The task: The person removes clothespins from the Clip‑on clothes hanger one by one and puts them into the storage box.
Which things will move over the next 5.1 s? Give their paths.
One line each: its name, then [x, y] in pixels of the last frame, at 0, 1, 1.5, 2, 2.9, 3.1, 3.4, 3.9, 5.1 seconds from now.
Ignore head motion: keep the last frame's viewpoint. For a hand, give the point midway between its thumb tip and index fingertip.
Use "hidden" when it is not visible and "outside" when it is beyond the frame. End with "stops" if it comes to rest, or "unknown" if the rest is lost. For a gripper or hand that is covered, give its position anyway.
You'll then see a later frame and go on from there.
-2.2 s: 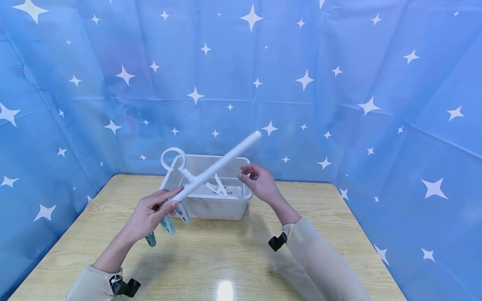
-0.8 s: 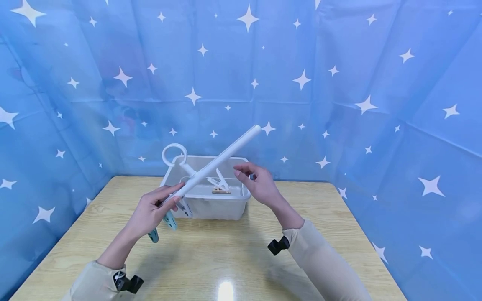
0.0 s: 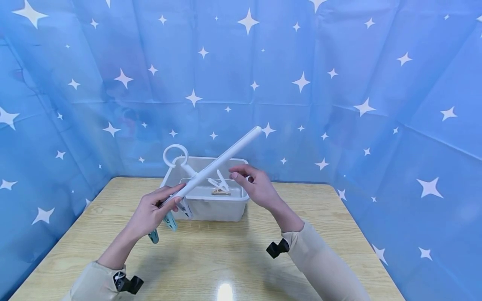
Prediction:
white clip-on clothes hanger: [206, 172] [211, 172] [212, 171] stops
white clothespin: [221, 184] [225, 183] [227, 183] [227, 183] [229, 188] [230, 189] [231, 189] [231, 187] [229, 176]
right hand: [236, 173] [234, 175] [234, 175] [233, 175] [230, 183] [230, 183] [230, 184] [231, 180] [233, 179]

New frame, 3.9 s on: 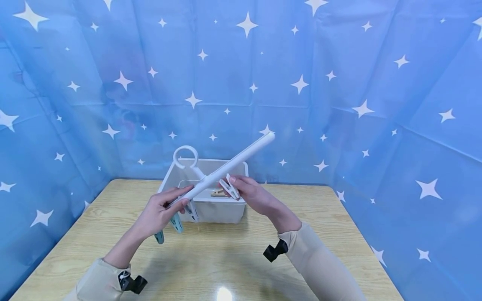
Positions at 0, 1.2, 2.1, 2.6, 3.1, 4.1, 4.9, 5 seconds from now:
white clothespin: [230, 188] [228, 177] [231, 175] [230, 173] [231, 171] stops
right hand: [230, 182] [232, 180] [234, 176] [233, 177] [235, 175] stops

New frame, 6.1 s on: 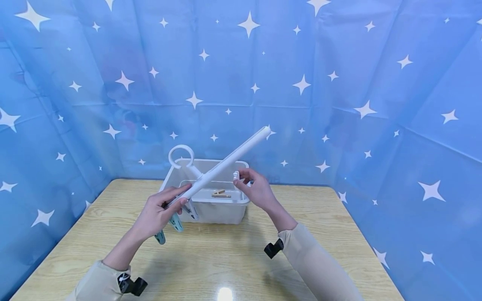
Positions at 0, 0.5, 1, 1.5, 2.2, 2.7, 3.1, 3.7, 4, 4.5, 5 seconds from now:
dark teal clothespin: [160, 237] [160, 238] [160, 238] [159, 236] [156, 234] [154, 233] [152, 232] [151, 232] [150, 232] stops

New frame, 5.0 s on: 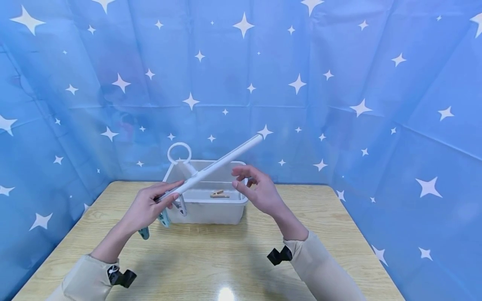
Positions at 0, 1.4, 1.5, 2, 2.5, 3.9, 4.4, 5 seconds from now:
white clip-on clothes hanger: [203, 174] [207, 180] [207, 180] [208, 183] [208, 188] [207, 200] [207, 202] [209, 204]
left hand: [185, 189] [191, 192] [191, 192] [191, 194] [192, 197] [195, 203] [195, 205] [196, 207]
right hand: [237, 177] [247, 171] [248, 171] [250, 170] [251, 171] [247, 190] [247, 197] [248, 202]

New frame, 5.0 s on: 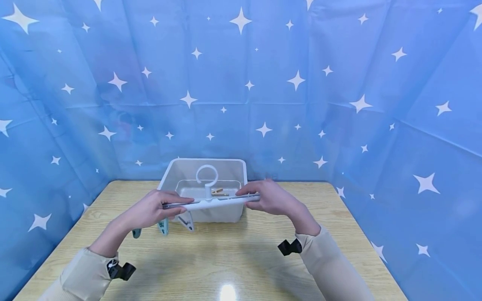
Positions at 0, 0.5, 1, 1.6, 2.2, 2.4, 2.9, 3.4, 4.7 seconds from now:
white clip-on clothes hanger: [208, 203] [209, 202] [210, 202] [211, 193] [215, 184] [217, 180] [220, 171] [220, 170] [216, 175]
dark teal clothespin: [136, 233] [138, 232] [139, 230] [142, 193] [151, 178] [155, 175] [159, 165] [158, 164] [153, 175]
left hand: [194, 207] [195, 205] [195, 203] [194, 196] [190, 193] [191, 194] [182, 187] [172, 175] [158, 167]
right hand: [247, 201] [247, 201] [249, 201] [251, 196] [257, 194] [259, 192] [262, 187] [263, 187] [259, 190]

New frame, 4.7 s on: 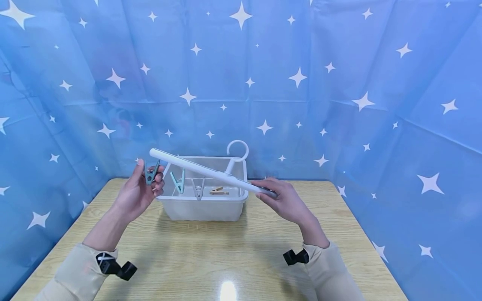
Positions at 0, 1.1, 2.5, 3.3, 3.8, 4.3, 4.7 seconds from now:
dark teal clothespin: [151, 174] [153, 172] [154, 169] [159, 169] stops
left hand: [156, 166] [163, 167] [163, 170] [164, 170] [163, 169] [166, 168] [167, 168]

